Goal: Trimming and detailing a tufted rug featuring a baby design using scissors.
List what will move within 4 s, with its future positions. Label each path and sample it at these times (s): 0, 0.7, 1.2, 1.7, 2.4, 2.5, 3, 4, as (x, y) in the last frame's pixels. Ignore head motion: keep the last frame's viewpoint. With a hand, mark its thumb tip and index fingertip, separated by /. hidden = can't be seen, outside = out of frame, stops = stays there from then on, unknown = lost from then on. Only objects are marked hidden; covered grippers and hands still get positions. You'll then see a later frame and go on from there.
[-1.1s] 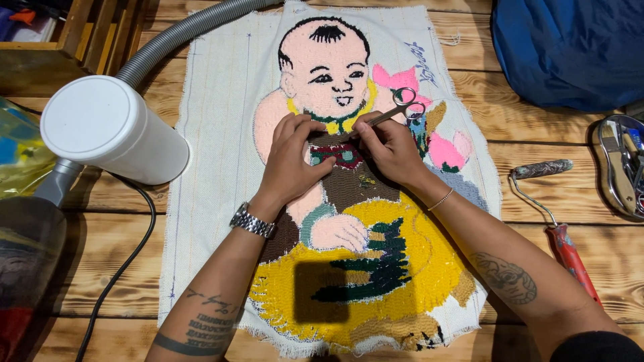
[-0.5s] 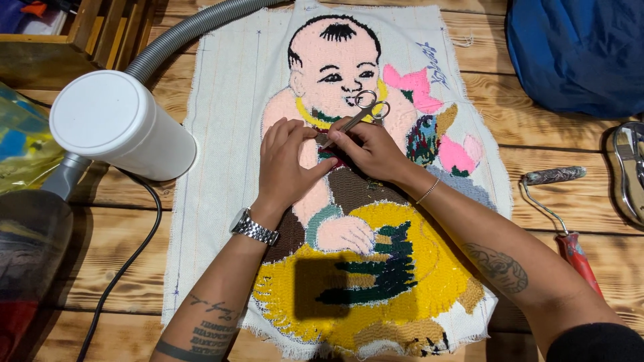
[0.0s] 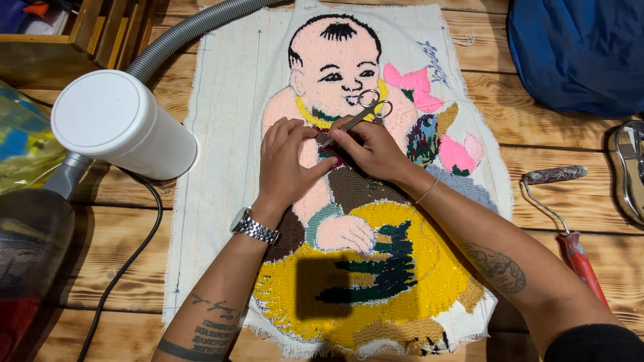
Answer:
small metal scissors: (355, 120) (354, 119) (391, 95) (416, 117) (445, 110) (447, 115) (432, 128) (393, 163)
left hand: (334, 162)/(313, 135) (335, 162)/(316, 152) (336, 164)/(319, 154) (338, 164)/(327, 144) (346, 160)/(345, 145) (347, 159)/(346, 148) (349, 149)/(349, 143) (351, 161)/(347, 140)
right hand: (334, 136)/(330, 137) (334, 135)/(331, 137) (365, 103)/(356, 111) (396, 115)/(386, 118) (454, 122)/(434, 121) (449, 127)/(433, 124) (440, 144)/(416, 147) (420, 184)/(414, 168)

